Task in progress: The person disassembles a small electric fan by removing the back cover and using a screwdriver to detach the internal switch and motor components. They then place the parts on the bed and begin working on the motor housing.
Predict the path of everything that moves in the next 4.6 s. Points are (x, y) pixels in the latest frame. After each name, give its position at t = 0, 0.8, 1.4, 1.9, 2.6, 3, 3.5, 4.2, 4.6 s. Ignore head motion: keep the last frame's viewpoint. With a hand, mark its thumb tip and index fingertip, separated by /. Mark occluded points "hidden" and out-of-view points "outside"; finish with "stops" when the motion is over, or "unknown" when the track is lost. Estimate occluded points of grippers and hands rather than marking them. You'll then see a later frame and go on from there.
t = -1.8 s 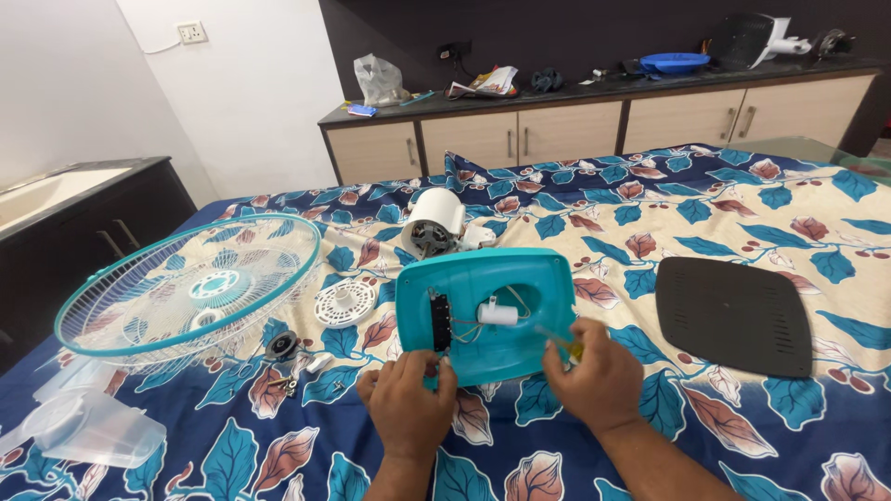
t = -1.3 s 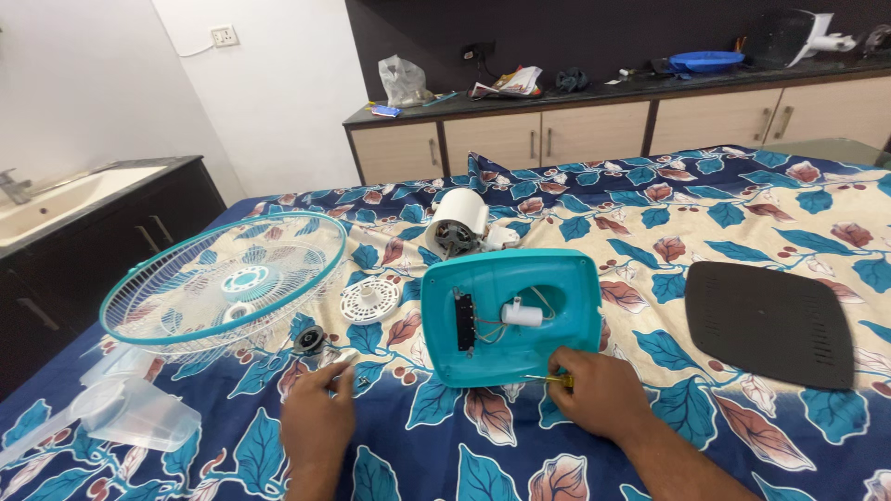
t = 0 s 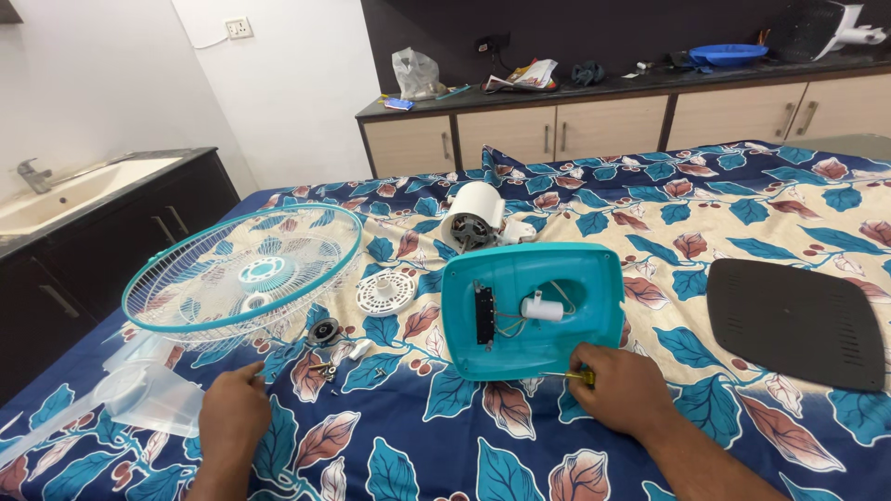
yellow-handled screwdriver: (578, 376) (554, 387) (449, 436) (453, 432) (550, 357) (555, 349) stops
left hand: (259, 376)/(261, 363) (264, 380)/(258, 367) (307, 376)/(305, 371) (305, 382)/(308, 379) (324, 377)/(315, 380) (364, 365)/(340, 347) (520, 360)/(471, 321) (507, 362)/(476, 326) (465, 359)/(450, 335)
right hand: (571, 380)/(575, 365) (542, 389)/(546, 370) (445, 448)/(448, 431) (449, 442)/(454, 429) (552, 384)/(546, 363) (548, 368)/(549, 350) (553, 362)/(538, 367) (567, 337)/(550, 358) (567, 339)/(551, 358)

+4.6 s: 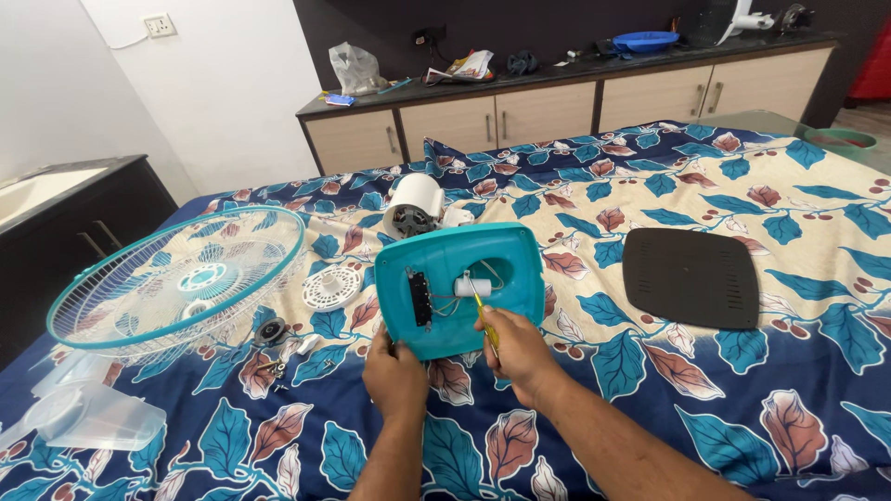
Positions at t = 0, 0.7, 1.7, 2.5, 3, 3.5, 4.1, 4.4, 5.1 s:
yellow-handled screwdriver: (484, 315) (490, 288) (501, 277) (496, 274) (496, 276) (507, 287) (498, 311) (510, 309) (510, 312)
left hand: (400, 338)/(386, 318) (412, 345)/(401, 316) (413, 344)/(404, 318) (414, 342)/(401, 315) (411, 342)/(396, 314) (414, 343)/(397, 313) (410, 339)/(373, 317) (526, 411)/(520, 389) (527, 422)/(536, 414)
right hand: (490, 308)/(478, 328) (492, 288)/(493, 306) (494, 281)/(507, 279) (493, 270)/(510, 258) (498, 281)/(510, 271) (510, 283)/(509, 285) (489, 334)/(502, 312) (495, 324)/(508, 311) (501, 326)/(505, 315)

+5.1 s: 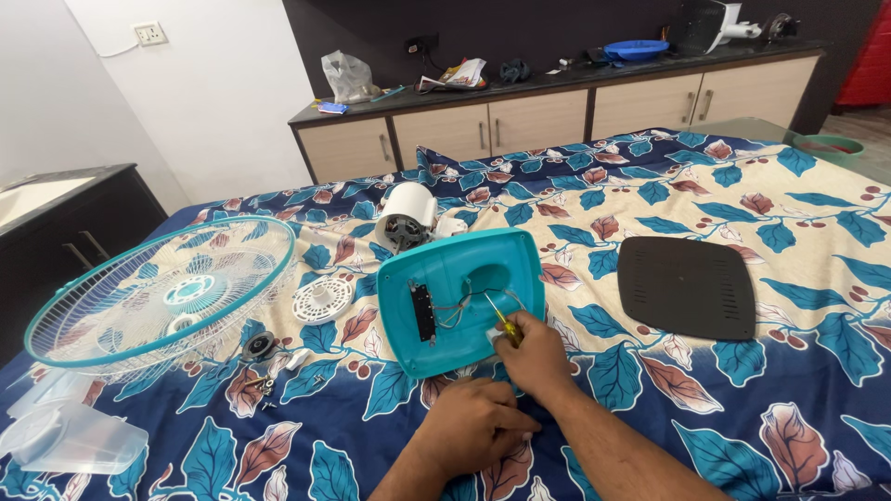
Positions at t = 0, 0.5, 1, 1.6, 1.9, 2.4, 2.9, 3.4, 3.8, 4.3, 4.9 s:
yellow-handled screwdriver: (507, 324) (498, 325) (496, 327) (498, 327) (493, 326) (496, 331) (497, 336) stops
left hand: (525, 439)/(535, 430) (509, 417)/(511, 415) (259, 385)/(257, 381) (256, 398)/(253, 394) (281, 380)/(269, 355) (463, 351)/(412, 311) (449, 338)/(422, 321) (423, 326)/(418, 324) (447, 318)/(414, 314) (433, 320)/(405, 327) (430, 330)/(422, 332)
right hand: (498, 339)/(502, 327) (494, 342)/(498, 328) (490, 344)/(497, 332) (490, 345)/(497, 332) (487, 342)/(496, 330) (491, 344)/(500, 334) (488, 346)/(500, 339) stops

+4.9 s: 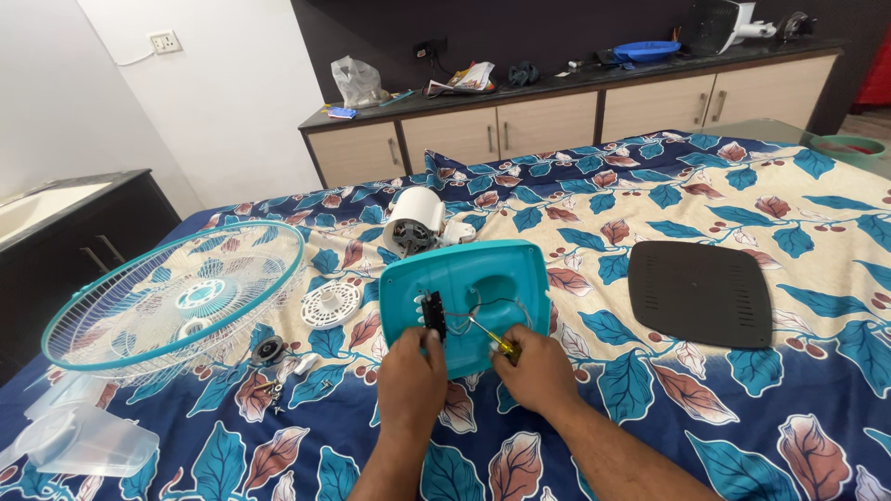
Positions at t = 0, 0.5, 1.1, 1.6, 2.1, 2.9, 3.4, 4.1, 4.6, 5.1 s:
yellow-handled screwdriver: (500, 342) (468, 378) (426, 352) (360, 367) (370, 357) stops
white cylindrical capacitor: (500, 342) (500, 342) (500, 342) (500, 342) (500, 342) (500, 342) (500, 342) (509, 340) (519, 358) (626, 319)
black push-button switch: (433, 316) (431, 319) (431, 319) (431, 319) (433, 312) (499, 348) (562, 329) (470, 360) stops
left hand: (436, 334)/(428, 336) (430, 360)/(414, 355) (420, 357)/(413, 357) (363, 380)/(350, 379) (409, 366)/(386, 344) (407, 368)/(391, 348) (407, 364)/(399, 366) (407, 365)/(398, 373) stops
right hand: (493, 351)/(506, 349) (483, 380)/(482, 363) (472, 366)/(495, 321) (485, 358)/(493, 333) (419, 325)/(444, 296) (510, 353)/(494, 330) (572, 323)/(563, 299) (520, 357)/(517, 325) (518, 368)/(518, 343) (609, 303)/(629, 305)

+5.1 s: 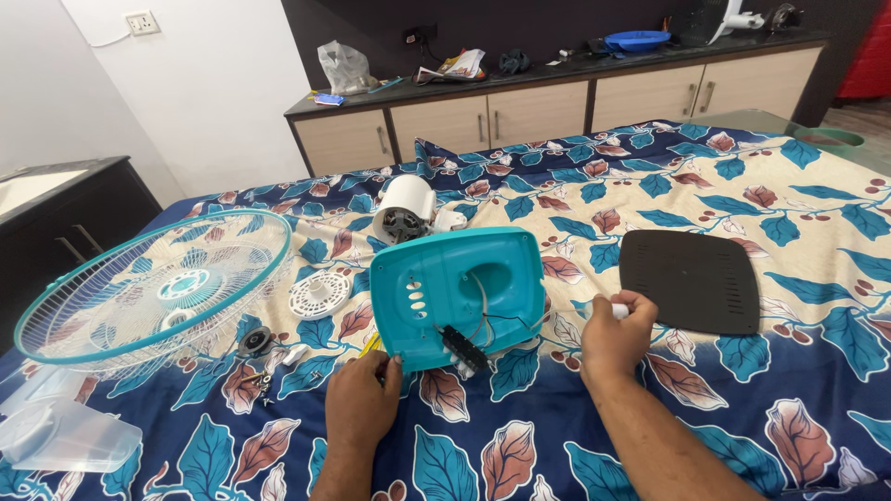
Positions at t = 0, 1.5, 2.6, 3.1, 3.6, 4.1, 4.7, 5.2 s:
white cylindrical capacitor: (618, 310) hidden (600, 317) stops
black push-button switch: (464, 349) (464, 349) (471, 357) (473, 364) (476, 363) (471, 366) (453, 355) (446, 350)
left hand: (398, 358)/(389, 367) (398, 359)/(389, 367) (393, 352)/(379, 346) (473, 367)/(437, 336) (463, 372)/(450, 345) (489, 379)/(459, 346) (448, 354)/(449, 340) (459, 356)/(442, 336)
right hand: (601, 295)/(620, 297) (556, 313)/(563, 301) (492, 373)/(499, 357) (491, 382)/(497, 347) (496, 345)/(489, 341) (480, 343)/(482, 352) (468, 360)/(464, 335) (473, 350)/(478, 327)

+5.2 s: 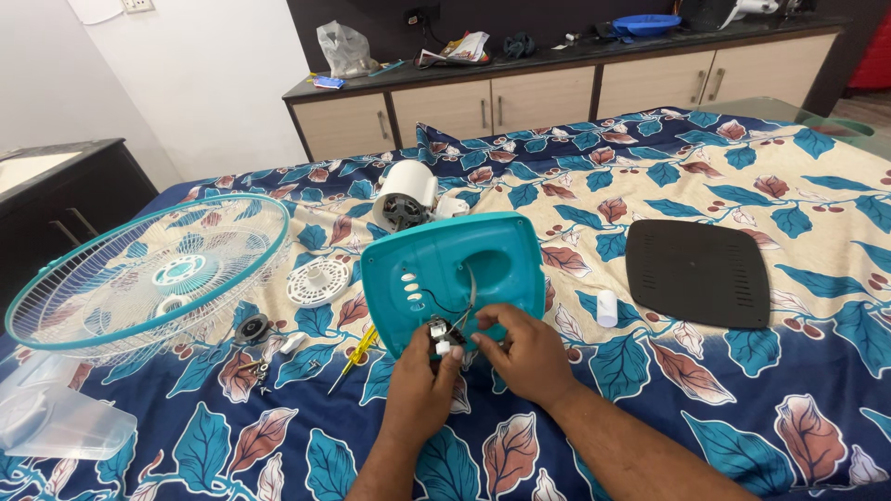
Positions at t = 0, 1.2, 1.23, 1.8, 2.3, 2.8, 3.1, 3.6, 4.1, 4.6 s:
left hand: (460, 346)/(443, 326) (460, 349)/(453, 337) (460, 349)/(453, 336) (462, 355)/(457, 338) (457, 347)/(437, 333) (440, 338)/(433, 335) (442, 336)/(434, 330) (455, 342)/(436, 322) (469, 361)/(455, 327) (453, 347)/(439, 324)
right hand: (475, 341)/(480, 317) (477, 336)/(478, 329) (476, 336)/(478, 329) (478, 335)/(480, 332) (495, 322)/(488, 326) (493, 327)/(499, 328) (512, 311)/(518, 304) (515, 316)/(520, 299) (479, 337)/(478, 323) (506, 311)/(511, 309)

